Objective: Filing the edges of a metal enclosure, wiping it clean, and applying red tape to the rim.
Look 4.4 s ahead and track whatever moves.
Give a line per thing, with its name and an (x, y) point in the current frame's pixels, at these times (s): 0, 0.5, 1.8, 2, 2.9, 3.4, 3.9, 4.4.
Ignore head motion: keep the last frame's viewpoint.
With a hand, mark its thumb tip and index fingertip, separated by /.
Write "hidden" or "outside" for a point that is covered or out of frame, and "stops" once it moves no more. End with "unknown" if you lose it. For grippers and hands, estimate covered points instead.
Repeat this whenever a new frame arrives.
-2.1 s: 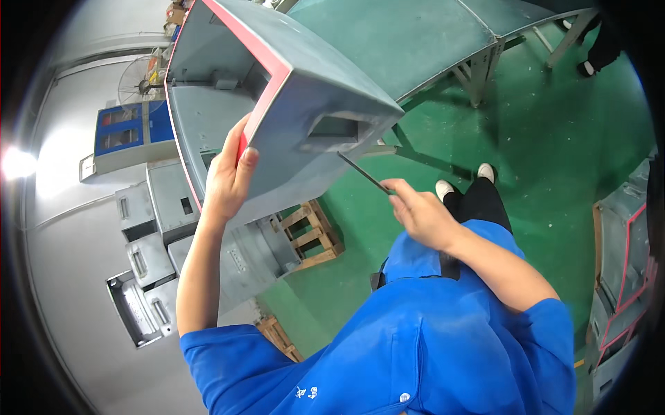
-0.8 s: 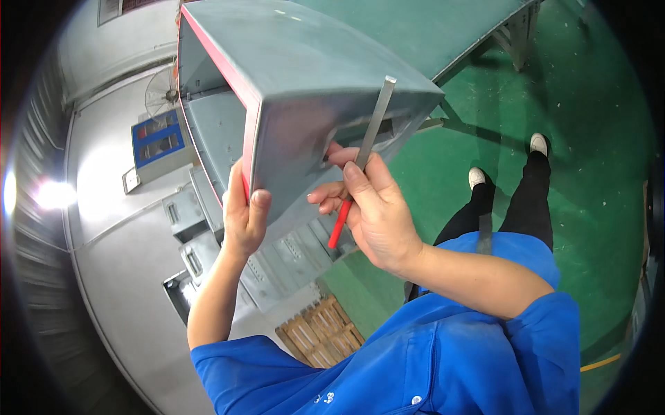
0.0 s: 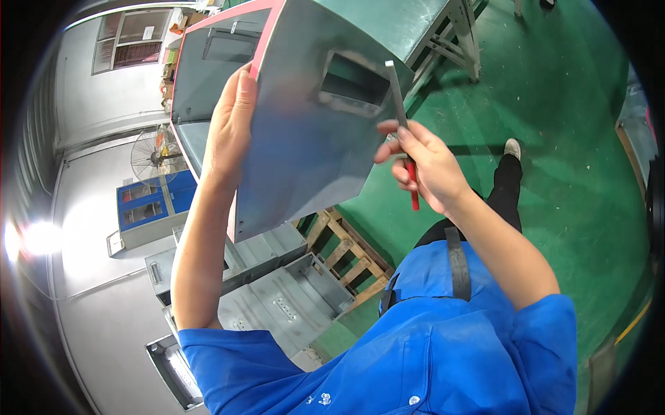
grey metal enclosure with fully red-taped rim: (291, 119) (311, 109) (277, 132) (283, 120) (266, 107) (233, 111) (223, 110) (234, 111)
metal file with red handle: (403, 133) (427, 187) (425, 222) (425, 220) (378, 135) (377, 123) (391, 79) (388, 66)
left hand: (246, 76)/(265, 69) (221, 82)/(242, 77) (147, 156)/(160, 144) (155, 147)/(170, 134) (239, 74)/(257, 94) (263, 66)/(290, 75) (268, 69)/(289, 73) (268, 63)/(293, 76)
right hand: (400, 131)/(381, 131) (430, 195)/(417, 190) (436, 233)/(424, 232) (437, 229)/(424, 227) (384, 130)/(360, 124) (380, 126)/(364, 119) (390, 76)/(377, 74) (388, 65)/(381, 73)

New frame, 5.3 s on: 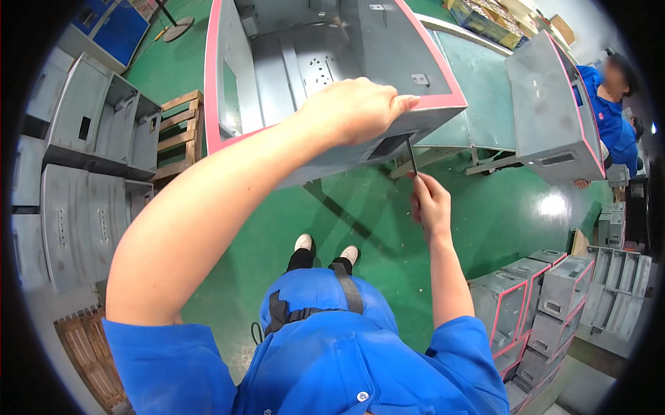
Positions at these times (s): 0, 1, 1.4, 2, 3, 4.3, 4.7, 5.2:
grey metal enclosure with fully red-taped rim: (322, 78) (323, 81) (320, 78) (319, 75) (344, 80) (393, 97) (383, 94) (394, 87)
metal file with red handle: (414, 166) (395, 170) (393, 166) (385, 166) (287, 236) hidden hidden hidden
left hand: (407, 98)/(384, 102) (409, 97)/(391, 99) (399, 93)/(392, 95) (405, 97)/(386, 98) (211, 17)/(212, 9) outside (288, 2)/outside outside
right hand: (416, 174)/(407, 171) (399, 179)/(393, 177) (394, 183)/(389, 180) (387, 181)/(388, 170) (324, 225)/(325, 219) (357, 200)/(358, 207) (331, 166)/(334, 182) (359, 148)/(365, 167)

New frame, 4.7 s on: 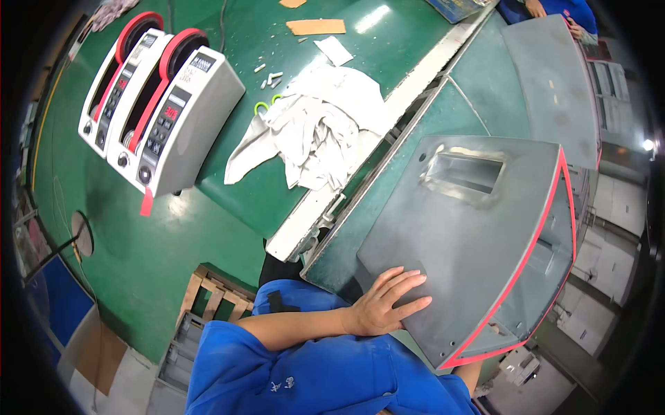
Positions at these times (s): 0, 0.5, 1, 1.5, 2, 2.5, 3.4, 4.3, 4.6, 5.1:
grey metal enclosure with fully red-taped rim: (478, 249) (488, 239) (536, 158) (539, 169) stops
metal file with red handle: hidden hidden (526, 232) (425, 260) hidden hidden hidden hidden hidden hidden
left hand: (402, 317)/(428, 299) (400, 294)/(434, 265) (471, 131)/(474, 89) (390, 238)/(390, 232) (250, 110)/(251, 107) (289, 301)/(304, 294) (288, 407)/(290, 406) unknown
right hand: (493, 328)/(490, 323) (503, 319)/(501, 312) (532, 228)/(535, 232) (413, 238)/(410, 234) (283, 264)/(283, 253) (266, 323)/(272, 318) (178, 376)/(181, 374) outside outside outside

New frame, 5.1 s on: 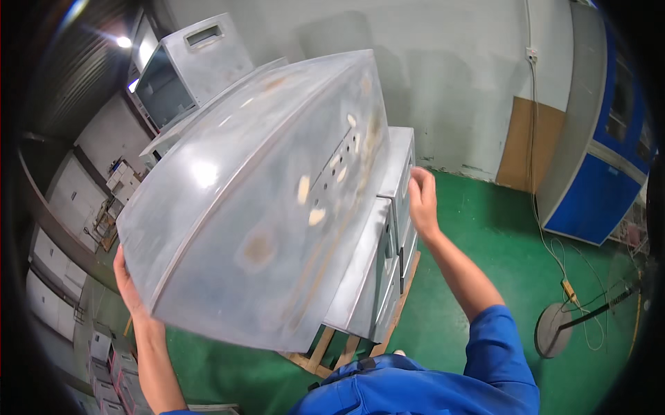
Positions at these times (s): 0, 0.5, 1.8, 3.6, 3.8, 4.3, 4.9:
grey metal enclosure with filler patches: (265, 207) (222, 213) outside outside outside outside outside
left hand: (125, 245)/(141, 233) (85, 277)/(92, 266) unknown
right hand: (412, 183)/(414, 171) (324, 55)/(314, 71) (135, 319)/(152, 316) (127, 366)/(130, 369) (127, 372)/(129, 375) (170, 399)/(172, 398) unknown

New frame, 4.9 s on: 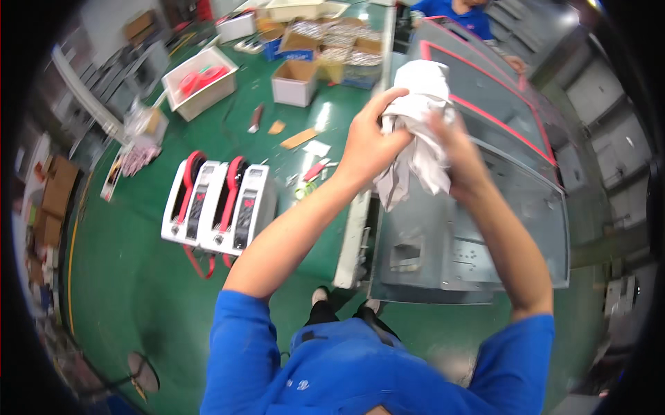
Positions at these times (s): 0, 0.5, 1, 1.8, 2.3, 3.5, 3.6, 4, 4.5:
white cloth rag: (418, 130) (459, 147) (545, 194) (504, 272) (449, 149) (346, 174) stops
strip of red tape: (199, 267) (199, 267) (199, 267) (199, 267) (199, 267) (220, 296) (235, 328) (343, 366) (470, 359)
left hand: (403, 131)/(397, 93) (473, 257)/(494, 237) (454, 251)/(475, 231) (466, 268)/(476, 244) (375, 297)/(379, 272) (216, 314)/(217, 316) (234, 341)/(234, 342) (332, 368)/(334, 359) (369, 359)/(369, 352)
right hand: (435, 121)/(434, 102) (469, 140)/(475, 127) (559, 191)/(559, 189) (504, 292)/(518, 277) (446, 156)/(451, 138) (341, 329)/(340, 324) (337, 344)/(334, 336) (356, 369)/(359, 364) (525, 349)/(527, 345)

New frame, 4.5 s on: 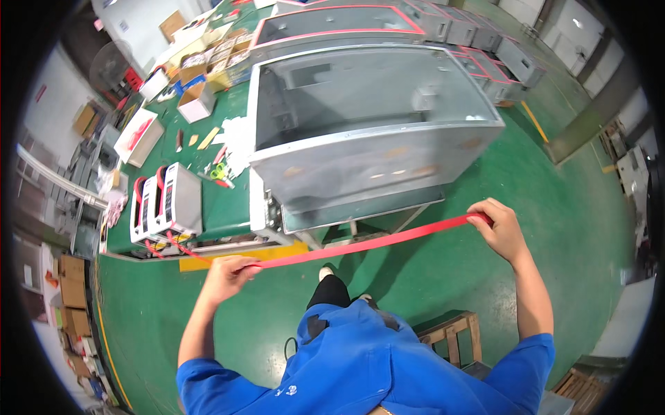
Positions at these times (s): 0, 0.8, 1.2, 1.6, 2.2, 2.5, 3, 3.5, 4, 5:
strip of red tape: (366, 245) (408, 106) (416, 114) (423, 125) (419, 133) stops
left hand: (256, 270)/(255, 263) (228, 140)/(227, 141) (227, 147)/(228, 147) (224, 158)/(222, 163) (222, 164)/(218, 169) stops
right hand: (471, 218)/(473, 213) (507, 110)/(507, 111) (502, 110)/(503, 114) (502, 118)/(503, 121) (497, 125)/(498, 127) stops

